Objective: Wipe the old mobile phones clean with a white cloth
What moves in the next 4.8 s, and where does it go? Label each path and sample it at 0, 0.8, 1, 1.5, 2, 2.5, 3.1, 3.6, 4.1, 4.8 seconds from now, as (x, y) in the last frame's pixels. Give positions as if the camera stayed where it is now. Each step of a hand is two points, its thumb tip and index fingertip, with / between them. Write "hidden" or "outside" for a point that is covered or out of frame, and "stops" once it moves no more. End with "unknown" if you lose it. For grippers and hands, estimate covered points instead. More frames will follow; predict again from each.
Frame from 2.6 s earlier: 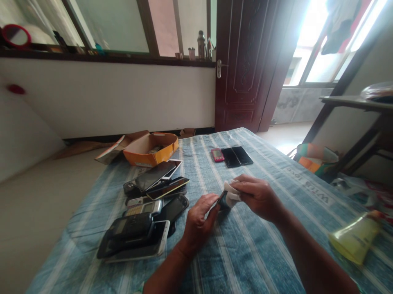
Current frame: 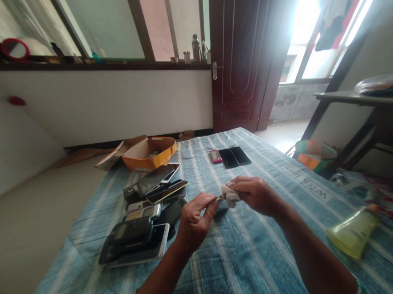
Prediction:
white cloth: (230, 195) (222, 203) (222, 204) (234, 194) (224, 203) (226, 203) (233, 195) (223, 205) (230, 198) (223, 206)
right hand: (232, 193)/(225, 198) (224, 200)/(220, 207) (225, 199)/(223, 208) (234, 191)/(229, 197) (226, 200)/(225, 209) (228, 199)/(225, 208) (234, 192)/(230, 199) (225, 201)/(225, 212) (233, 195)/(230, 203) (225, 202)/(225, 212)

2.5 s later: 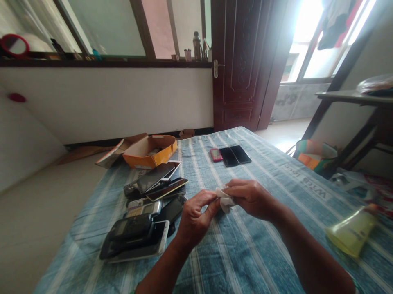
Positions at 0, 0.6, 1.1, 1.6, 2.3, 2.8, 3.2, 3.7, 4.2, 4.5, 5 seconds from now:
white cloth: (225, 201) (233, 193) (222, 203) (230, 196) (222, 204) (228, 198) (233, 195) (234, 193) (226, 197) (221, 204) (229, 196)
right hand: (228, 197)/(225, 205) (234, 190)/(229, 197) (225, 199)/(224, 210) (233, 193)/(229, 200) (225, 200)/(224, 210) (231, 195)/(231, 203) (237, 191)/(235, 199) (237, 189)/(237, 198) (230, 194)/(229, 202) (225, 199)/(225, 208) (234, 192)/(234, 201)

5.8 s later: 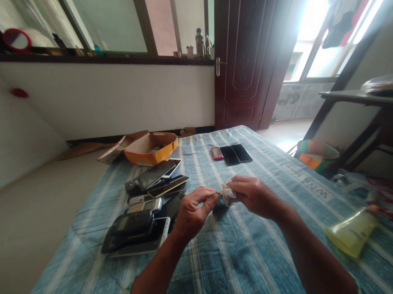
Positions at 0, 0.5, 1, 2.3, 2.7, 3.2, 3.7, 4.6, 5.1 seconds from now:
white cloth: (228, 194) (222, 202) (230, 195) (228, 194) (234, 189) (229, 190) (229, 189) (227, 204) (221, 206)
left hand: (219, 197)/(222, 201) (220, 200)/(225, 203) (218, 198)/(222, 202) (216, 198)/(219, 200) (211, 194)/(215, 195) (207, 193)/(212, 191) (207, 192)/(212, 190) (217, 208)/(222, 204) (214, 206)/(219, 208)
right hand: (231, 192)/(231, 199) (225, 198)/(227, 206) (236, 193)/(238, 200) (233, 192)/(234, 201) (232, 189)/(235, 196) (222, 193)/(224, 196) (224, 192)/(230, 196) (234, 199)/(233, 207) (225, 203)/(218, 202)

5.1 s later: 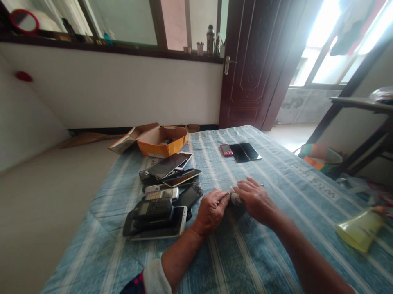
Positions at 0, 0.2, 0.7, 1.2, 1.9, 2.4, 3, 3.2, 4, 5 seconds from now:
white cloth: (235, 198) (232, 198) (232, 198) (244, 194) (234, 201) (232, 200) (248, 195) (250, 195) (248, 192) (245, 195)
right hand: (240, 194)/(232, 194) (238, 199)/(227, 191) (234, 201)/(225, 192) (247, 193)/(240, 194) (237, 198)/(228, 196) (237, 196)/(227, 200) (252, 189)/(242, 191) (253, 190)/(242, 191) (253, 190)/(242, 188) (251, 192)/(239, 189)

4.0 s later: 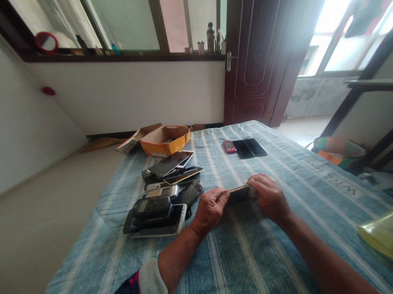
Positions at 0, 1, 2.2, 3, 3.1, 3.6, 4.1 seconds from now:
white cloth: (251, 189) (248, 192) (234, 193) (240, 191) (239, 192) (244, 194) (244, 194)
right hand: (256, 186)/(245, 185) (254, 189)/(241, 186) (241, 196)/(227, 192) (246, 192)/(234, 187) (244, 193)/(233, 188) (250, 190)/(239, 188) (248, 191)/(237, 189)

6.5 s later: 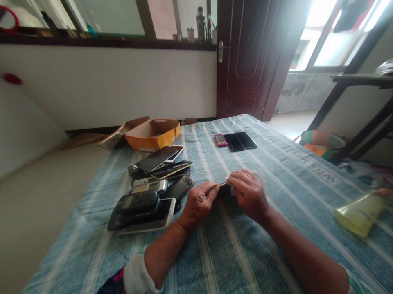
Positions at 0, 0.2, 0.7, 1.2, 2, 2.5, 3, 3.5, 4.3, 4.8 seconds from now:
white cloth: (231, 185) (228, 185) (226, 186) (228, 185) (226, 187) (223, 185) (234, 185) (222, 186) (245, 182) (234, 185)
right hand: (236, 183)/(224, 182) (233, 186)/(221, 183) (230, 187)/(221, 186) (233, 185)/(222, 185) (231, 186)/(221, 187) (228, 188)/(218, 189) (238, 181)/(228, 180) (227, 189)/(216, 186) (250, 178)/(239, 176) (239, 184)/(230, 187)

